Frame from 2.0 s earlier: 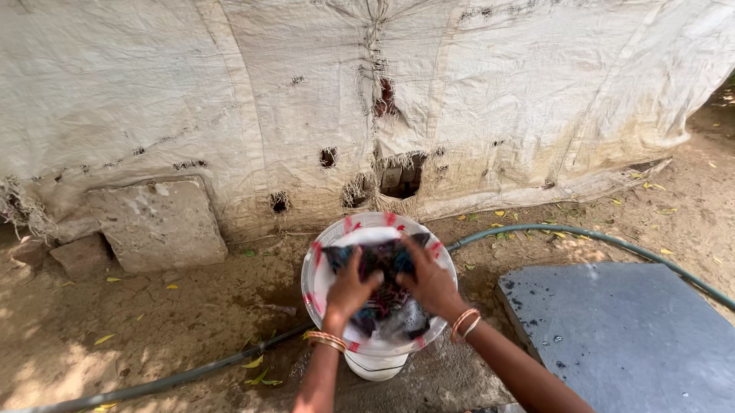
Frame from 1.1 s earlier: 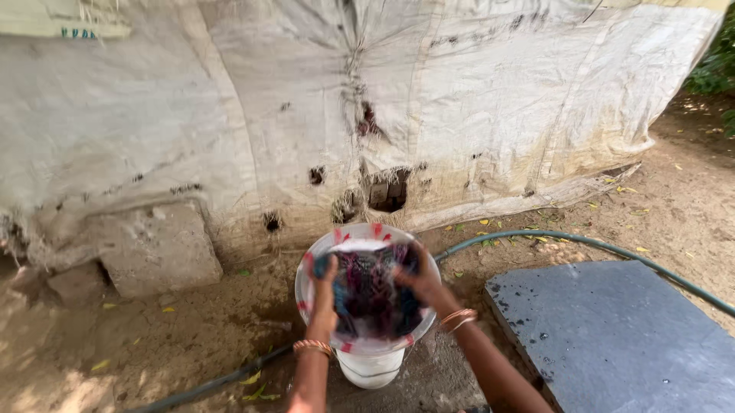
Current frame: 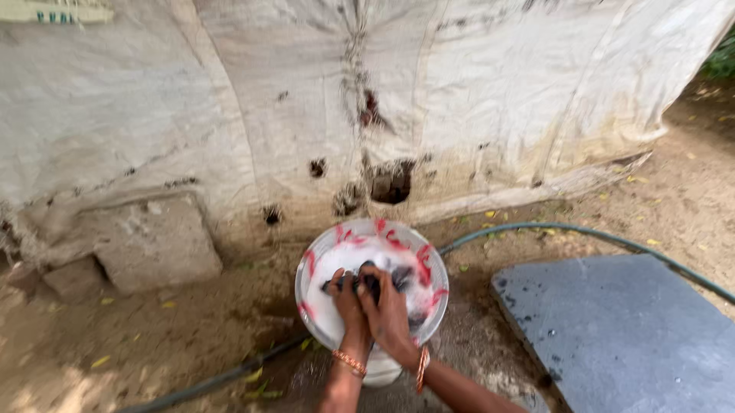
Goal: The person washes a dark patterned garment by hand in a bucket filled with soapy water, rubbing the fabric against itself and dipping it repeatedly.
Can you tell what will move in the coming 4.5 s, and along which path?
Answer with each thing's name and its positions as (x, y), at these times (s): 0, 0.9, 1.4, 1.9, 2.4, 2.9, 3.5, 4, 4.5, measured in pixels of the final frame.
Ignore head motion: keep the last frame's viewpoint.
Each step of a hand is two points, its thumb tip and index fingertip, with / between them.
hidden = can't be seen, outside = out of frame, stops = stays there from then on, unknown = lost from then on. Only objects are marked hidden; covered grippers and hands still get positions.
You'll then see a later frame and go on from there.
dark patterned garment: (367, 282) (376, 268) (379, 282) (350, 283) (379, 298) (375, 289) (375, 299) (382, 292) (381, 285)
left hand: (352, 272)/(347, 267) (369, 327)/(366, 299) (335, 276)/(348, 258) (359, 327)/(357, 288) (350, 332)/(348, 310) (344, 303)/(354, 265) (361, 305)/(357, 307) (370, 294)/(375, 261) (363, 304)/(361, 304)
right hand: (365, 280)/(375, 263) (397, 324)/(387, 300) (403, 333)/(397, 311) (389, 327)/(378, 299) (400, 293)/(390, 294) (400, 280)/(388, 251) (399, 302)/(399, 302) (406, 303)/(402, 276) (394, 335)/(381, 294)

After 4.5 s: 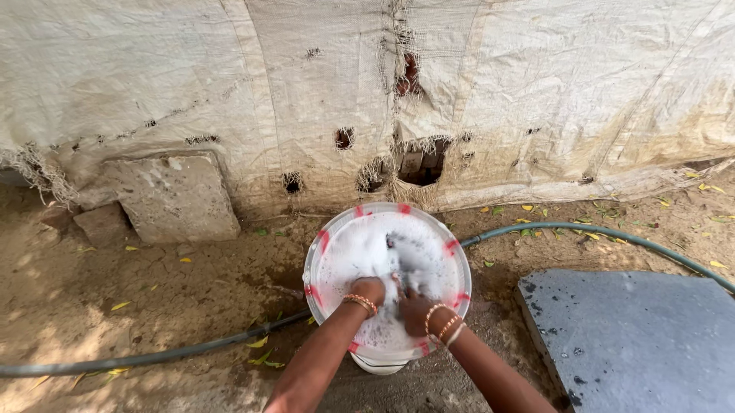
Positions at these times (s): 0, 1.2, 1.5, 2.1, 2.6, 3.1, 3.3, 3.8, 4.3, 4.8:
dark patterned garment: (397, 275) (385, 273) (384, 287) (382, 269) (392, 278) (379, 281) (384, 286) (385, 279) (383, 296) (381, 282)
left hand: (376, 291)/(374, 290) (372, 315)/(369, 258) (364, 300)/(368, 280) (372, 308)/(370, 263) (382, 301)/(381, 268) (388, 305)/(375, 268) (380, 312)/(373, 286) (366, 286)/(371, 262) (371, 305)/(367, 288) (364, 291)/(371, 264)
right hand: (403, 332)/(395, 287) (393, 296)/(389, 254) (395, 304)/(389, 280) (394, 289)/(386, 248) (397, 293)/(391, 266) (397, 297)/(387, 262) (407, 304)/(393, 285) (399, 283)/(400, 252) (390, 290)/(390, 279) (396, 279)/(396, 257)

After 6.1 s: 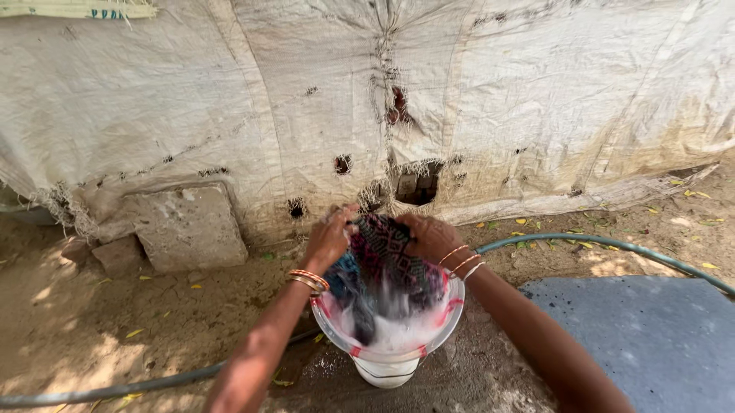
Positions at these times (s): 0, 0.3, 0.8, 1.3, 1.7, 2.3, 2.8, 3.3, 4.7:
dark patterned garment: (381, 262) (379, 251) (386, 298) (377, 299) (385, 303) (377, 296) (383, 285) (384, 286) (390, 270)
left hand: (349, 228)/(356, 213) (342, 217)/(349, 208) (372, 302)/(373, 284) (373, 314)/(372, 296) (356, 300)/(362, 283) (375, 308)/(378, 284) (347, 280)/(356, 269) (355, 315)/(365, 301) (360, 328)/(359, 312)
right hand: (410, 246)/(400, 222) (409, 238)/(401, 208) (415, 260)/(412, 238) (396, 317)/(394, 304) (416, 276)/(409, 271) (399, 318)/(388, 298) (409, 271)/(403, 261) (396, 287)/(388, 274) (405, 301)/(410, 294)

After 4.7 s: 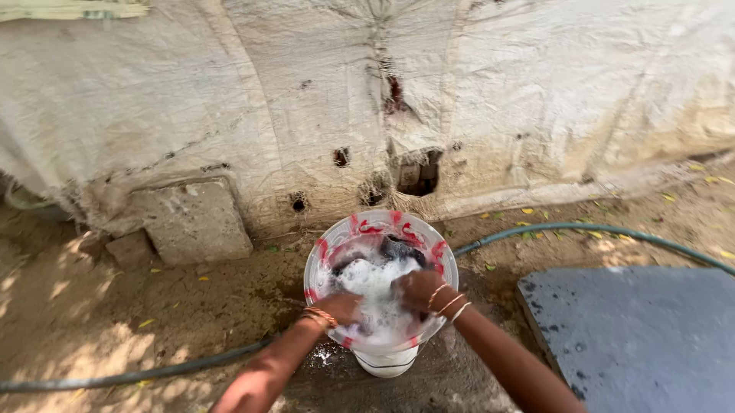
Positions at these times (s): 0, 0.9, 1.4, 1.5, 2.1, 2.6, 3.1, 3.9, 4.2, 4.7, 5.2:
dark patterned garment: (388, 264) (374, 309) (381, 297) (372, 286) (384, 308) (376, 267) (378, 288) (383, 275) (379, 254) (383, 275) (378, 292)
left hand: (358, 320)/(358, 304) (344, 326)/(367, 281) (352, 283)/(353, 277) (340, 269)/(362, 255) (366, 307)/(370, 291) (358, 248)/(371, 234) (367, 308)/(372, 266) (369, 247)/(367, 242) (361, 208)/(357, 206) (364, 275)/(370, 262) (356, 299)/(369, 282)
right hand: (402, 295)/(407, 288) (400, 321)/(380, 268) (405, 276)/(409, 276) (410, 269)/(402, 261) (392, 320)/(393, 299) (402, 247)/(396, 232) (392, 299)/(377, 263) (402, 248)/(397, 233) (403, 220)/(403, 199) (395, 272)/(391, 267) (401, 298)/(403, 300)

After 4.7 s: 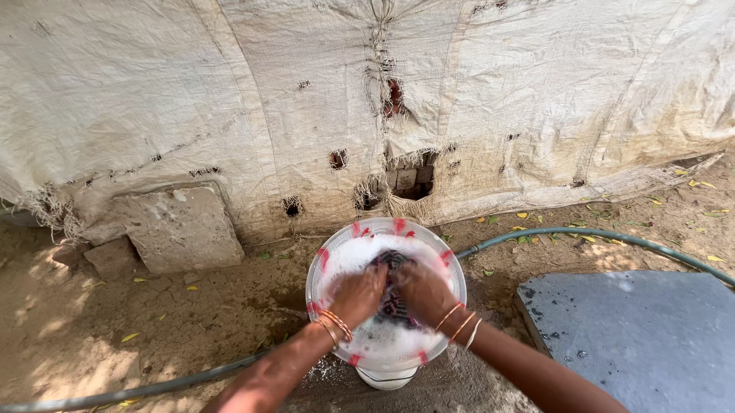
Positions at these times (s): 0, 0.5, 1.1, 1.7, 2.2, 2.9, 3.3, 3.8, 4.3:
dark patterned garment: (390, 285) (382, 301) (381, 305) (389, 294) (384, 298) (396, 280) (402, 221) (395, 284) (386, 304)
left hand: (371, 286)/(377, 271) (360, 309)/(371, 291) (371, 329)/(380, 292) (364, 264)/(366, 255) (368, 322)/(360, 319) (348, 255)/(363, 243) (334, 158)/(330, 146) (366, 265)/(356, 257) (374, 335)/(376, 300)
right hand: (403, 280)/(398, 275) (406, 305)/(407, 307) (407, 324)/(389, 285) (416, 266)/(417, 260) (413, 317)/(392, 291) (436, 247)/(429, 241) (460, 156)/(471, 126) (422, 244)/(422, 233) (405, 326)/(398, 310)

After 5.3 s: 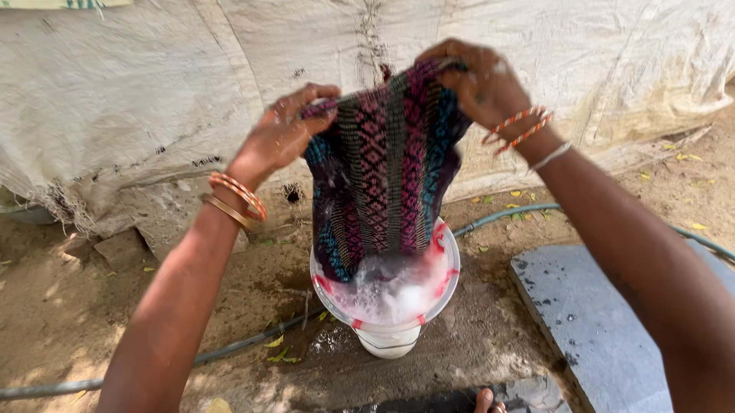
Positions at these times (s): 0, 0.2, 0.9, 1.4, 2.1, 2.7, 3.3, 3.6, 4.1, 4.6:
dark patterned garment: (382, 172) (381, 231) (384, 278) (375, 276) (377, 275) (380, 291) (381, 227) (378, 271) (392, 274) (385, 285)
left hand: (333, 120)/(337, 100) (358, 201)/(363, 183) (373, 302)/(369, 304) (369, 306)/(372, 268) (351, 279)/(368, 255) (362, 282)/(357, 284) (370, 187)/(383, 178) (376, 271)/(401, 238) (392, 294)/(399, 264) (381, 286)/(382, 285)
right hand: (444, 81)/(431, 70) (445, 160)/(419, 157) (405, 308)/(406, 306) (404, 305)/(409, 302) (401, 276)/(387, 246) (410, 299)/(401, 296) (380, 346)/(372, 315) (389, 336)/(380, 326) (397, 340)/(387, 332) (340, 346)/(340, 309)

